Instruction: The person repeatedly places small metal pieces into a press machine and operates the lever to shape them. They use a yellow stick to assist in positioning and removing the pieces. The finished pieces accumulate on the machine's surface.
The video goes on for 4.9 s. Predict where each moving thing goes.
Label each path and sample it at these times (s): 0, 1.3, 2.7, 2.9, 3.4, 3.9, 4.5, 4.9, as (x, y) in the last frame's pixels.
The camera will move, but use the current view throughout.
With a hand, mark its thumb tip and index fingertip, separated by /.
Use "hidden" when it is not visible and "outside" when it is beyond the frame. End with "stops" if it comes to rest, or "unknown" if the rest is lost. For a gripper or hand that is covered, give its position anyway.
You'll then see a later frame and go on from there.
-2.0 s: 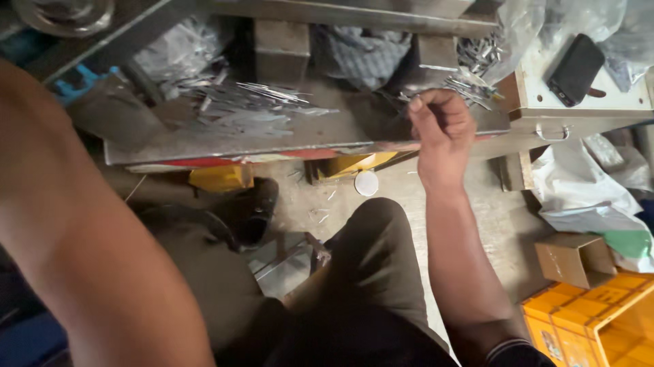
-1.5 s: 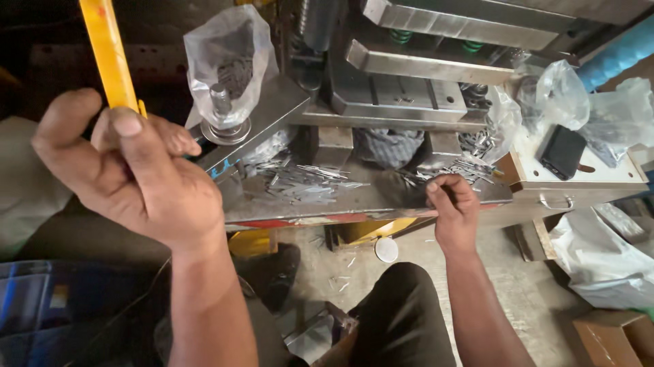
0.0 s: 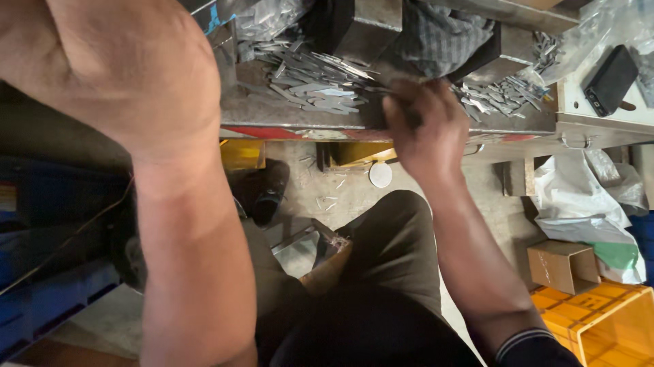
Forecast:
right hand: (391, 98)/(398, 90) (372, 130)/(378, 119) outside outside outside outside outside outside

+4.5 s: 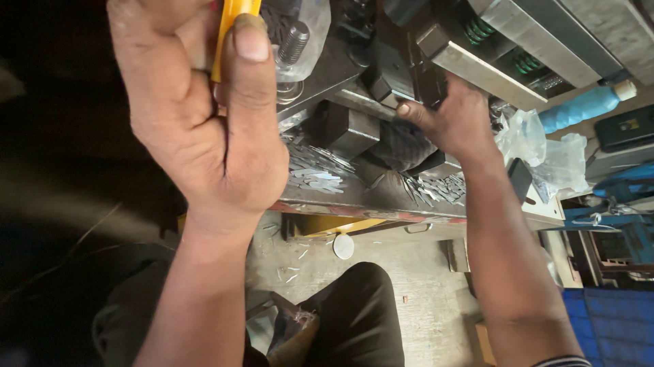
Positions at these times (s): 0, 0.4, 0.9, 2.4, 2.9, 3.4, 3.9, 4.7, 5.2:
yellow stick-shaped cutter knife: (233, 20) (235, 12) (240, 11) (332, 194) (327, 197) (329, 203) (321, 194) (382, 71) (365, 72)
left hand: (253, 32)/outside (248, 37)/outside (242, 37)/(206, 2) (323, 232)/(323, 220) (322, 232)/(321, 225) (324, 240)/(322, 232) (316, 237)/(310, 212) (361, 72)/(367, 67) (339, 83)/(340, 74)
right hand: (395, 115)/(439, 62) (388, 115)/(438, 58) (386, 112)/(438, 51) (383, 182)/(384, 179) (381, 185)/(384, 188) (382, 182)/(386, 186) (387, 181)/(385, 184) (377, 203)/(380, 200) (374, 208)/(380, 203)

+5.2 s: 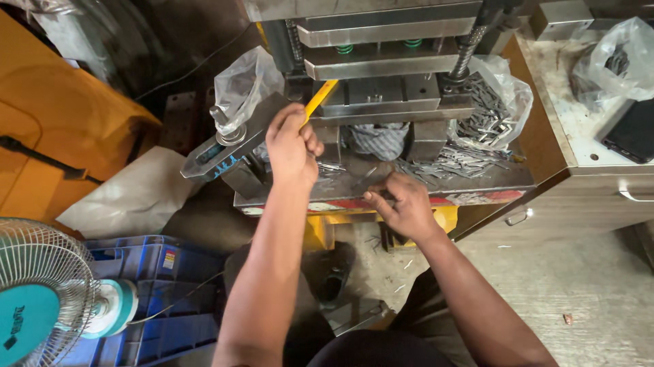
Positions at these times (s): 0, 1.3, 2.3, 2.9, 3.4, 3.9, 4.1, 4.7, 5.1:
yellow stick-shaped cutter knife: (319, 99) (329, 100) (343, 196) (352, 189) (342, 194) stops
left hand: (300, 114)/(301, 107) (312, 114)/(311, 109) (321, 207)/(321, 203) (335, 202)/(337, 199) (327, 208)/(329, 205) stops
right hand: (366, 197)/(376, 192) (366, 199)/(375, 194) (337, 121)/(341, 63) (266, 84)/(265, 73) (323, 137)/(325, 114) (365, 108)/(377, 56) (370, 103)/(387, 56) (366, 102)/(389, 53) (364, 109)/(383, 57)

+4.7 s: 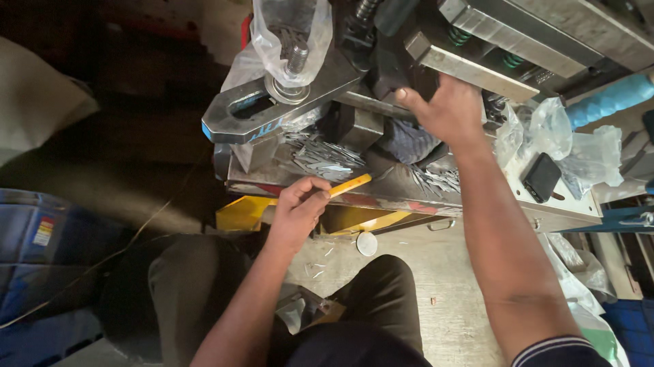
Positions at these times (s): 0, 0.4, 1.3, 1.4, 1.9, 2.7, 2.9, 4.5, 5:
yellow stick-shaped cutter knife: (346, 187) (346, 186) (346, 186) (347, 185) (347, 185) (348, 184) (347, 185) (350, 185) (336, 177)
left hand: (327, 195)/(329, 192) (325, 195)/(327, 192) (325, 196)/(327, 192) (326, 196)/(328, 192) (327, 196)/(329, 192) (330, 193)/(332, 190) (330, 194)/(332, 190) (330, 197)/(333, 193) (306, 193)/(309, 188)
right hand: (398, 95)/(436, 53) (396, 103)/(428, 56) (394, 106)/(431, 62) (394, 104)/(432, 61) (394, 107)/(433, 63) (392, 110)/(404, 58) (389, 104)/(393, 80) (393, 108)/(429, 56) unknown

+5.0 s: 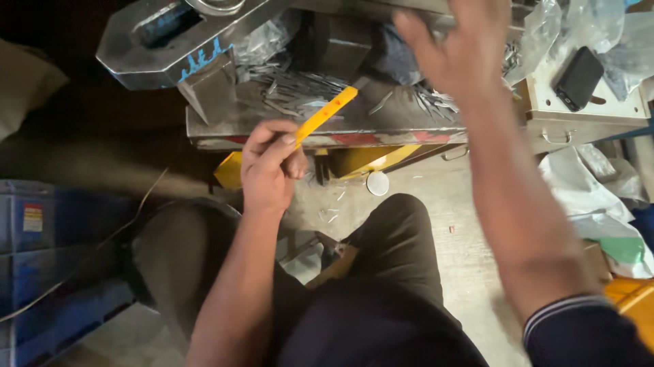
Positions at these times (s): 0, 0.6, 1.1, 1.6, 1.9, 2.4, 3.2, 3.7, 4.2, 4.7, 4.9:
yellow stick-shaped cutter knife: (323, 115) (316, 116) (322, 116) (333, 116) (336, 116) (336, 115) (336, 115) (331, 118) (299, 117) (356, 37) outside
small thin metal strip: (381, 103) hidden hidden outside outside outside hidden hidden hidden hidden hidden
left hand: (291, 140)/(293, 133) (283, 138)/(285, 131) (288, 141)/(290, 135) (301, 140)/(305, 134) (307, 141)/(311, 135) (308, 140)/(313, 135) (308, 140)/(312, 133) (298, 145)/(302, 137) (271, 145)/(274, 138) (320, 74)/(323, 66) (382, 10)/(386, 3)

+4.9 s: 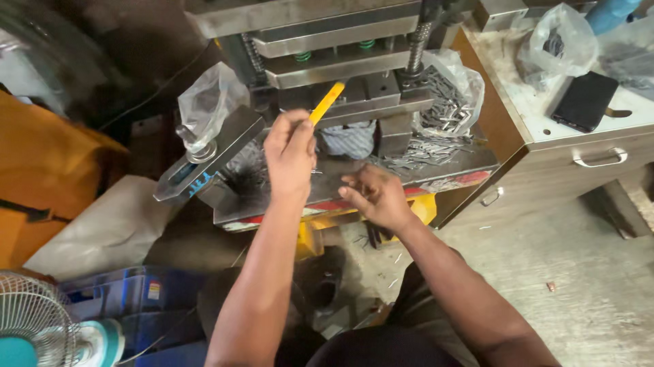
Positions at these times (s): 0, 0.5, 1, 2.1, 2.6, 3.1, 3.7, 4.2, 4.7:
yellow stick-shaped cutter knife: (324, 106) (337, 93) (314, 94) (321, 94) (328, 110) (346, 237) (352, 242) stops
left hand: (308, 125)/(309, 121) (322, 104)/(325, 101) (301, 104)/(301, 100) (306, 103)/(306, 99) (308, 134)/(308, 131) (324, 247)/(325, 244) (330, 252)/(333, 251) stops
right hand: (343, 191)/(349, 183) (343, 197)/(346, 182) (343, 199)/(347, 184) (342, 197)/(347, 184) (347, 196)/(351, 182) (344, 136)/(350, 83) (340, 113)/(362, 63) (379, 118)/(390, 80) (380, 108)/(390, 78)

